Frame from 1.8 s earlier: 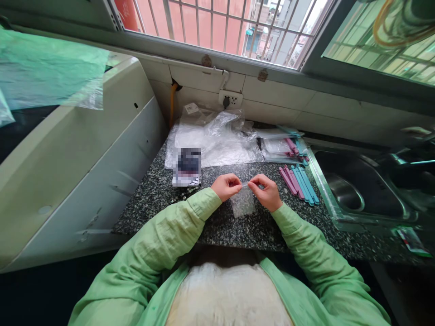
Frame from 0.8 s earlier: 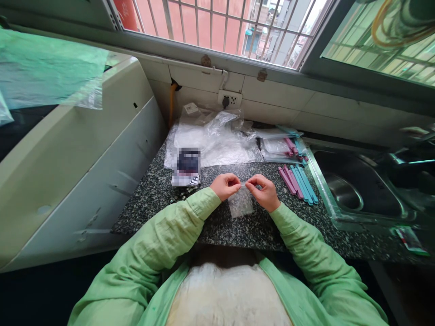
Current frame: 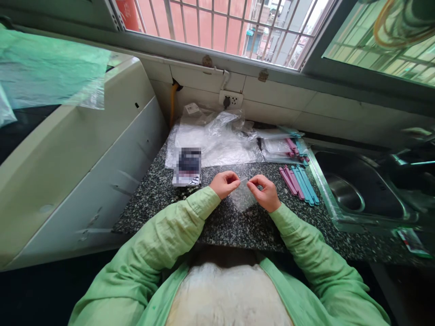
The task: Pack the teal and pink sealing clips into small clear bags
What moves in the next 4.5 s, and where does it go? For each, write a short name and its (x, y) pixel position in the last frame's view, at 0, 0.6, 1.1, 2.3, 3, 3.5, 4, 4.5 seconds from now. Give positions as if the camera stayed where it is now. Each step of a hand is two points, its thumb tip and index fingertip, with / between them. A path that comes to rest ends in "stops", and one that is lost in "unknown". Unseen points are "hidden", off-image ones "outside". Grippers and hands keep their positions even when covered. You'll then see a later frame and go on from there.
small clear plastic bag: (243, 196) (243, 197) (242, 194) (241, 194) (240, 189) (239, 187) (239, 186) (239, 183)
left hand: (241, 182)/(238, 184) (241, 182)/(238, 184) (239, 180)/(237, 182) (239, 178)/(237, 181) (238, 175)/(236, 178) (236, 173)/(234, 177) (236, 174)/(234, 177) (234, 171)/(232, 175)

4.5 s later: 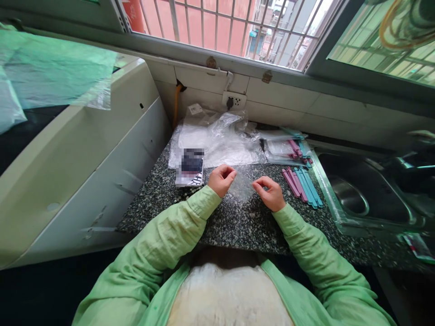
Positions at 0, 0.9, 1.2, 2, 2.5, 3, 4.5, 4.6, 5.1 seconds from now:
small clear plastic bag: (242, 185) (241, 187) (244, 193) (242, 189) (241, 192) (243, 195) (242, 184) (241, 184) (240, 187)
pink sealing clip: (290, 183) (290, 183) (290, 183) (290, 183) (290, 183) (290, 183) (287, 180) (285, 179) (262, 179)
left hand: (237, 172)/(235, 176) (237, 173)/(236, 176) (241, 178)/(239, 181) (240, 176)/(238, 179) (242, 180)/(240, 183) (247, 183)/(241, 185) (239, 177)/(238, 179) (239, 177)/(238, 179) (237, 179)/(240, 182)
right hand: (254, 183)/(254, 188) (253, 186)/(253, 190) (251, 188)/(250, 191) (252, 187)/(252, 190) (251, 188)/(251, 189) (251, 188)/(251, 191) (287, 182)/(292, 184) (286, 181)/(290, 183) (263, 180)/(263, 179)

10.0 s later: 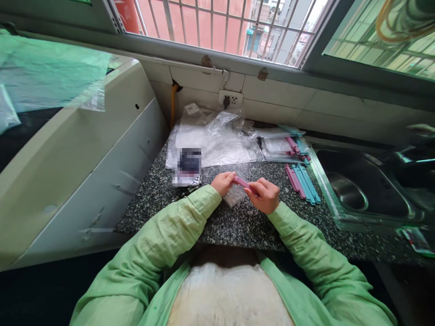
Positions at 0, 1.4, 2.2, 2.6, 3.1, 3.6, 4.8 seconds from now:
small clear plastic bag: (235, 192) (232, 186) (232, 184) (230, 183) (230, 183) (231, 182) (237, 181)
pink sealing clip: (243, 184) (251, 179) (259, 177) (259, 176) (259, 176) (261, 176) (265, 172)
left hand: (239, 170)/(237, 183) (231, 163)/(230, 175) (227, 160)/(227, 172) (225, 159)/(224, 171) (223, 160)/(224, 170) (226, 159)/(226, 171) (238, 172)/(234, 174)
right hand: (246, 188)/(248, 187) (263, 182)/(264, 181) (271, 178)/(271, 176) (273, 177)/(272, 174) (272, 177)/(272, 174) (266, 178)/(266, 175) (264, 174)/(265, 173)

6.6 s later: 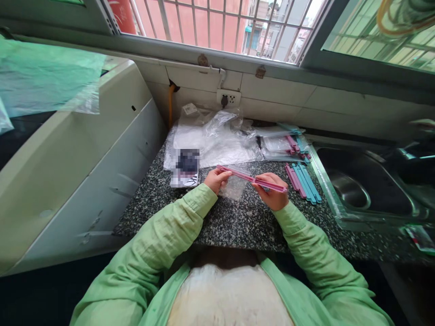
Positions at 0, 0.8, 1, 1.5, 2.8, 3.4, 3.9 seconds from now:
pink sealing clip: (252, 179) (247, 179) (245, 178) (240, 176) (239, 176) (242, 177) (242, 178)
right hand: (254, 184)/(255, 179) (256, 185)/(259, 180) (257, 185)/(259, 182) (257, 185)/(255, 177) (253, 184)/(247, 177) stops

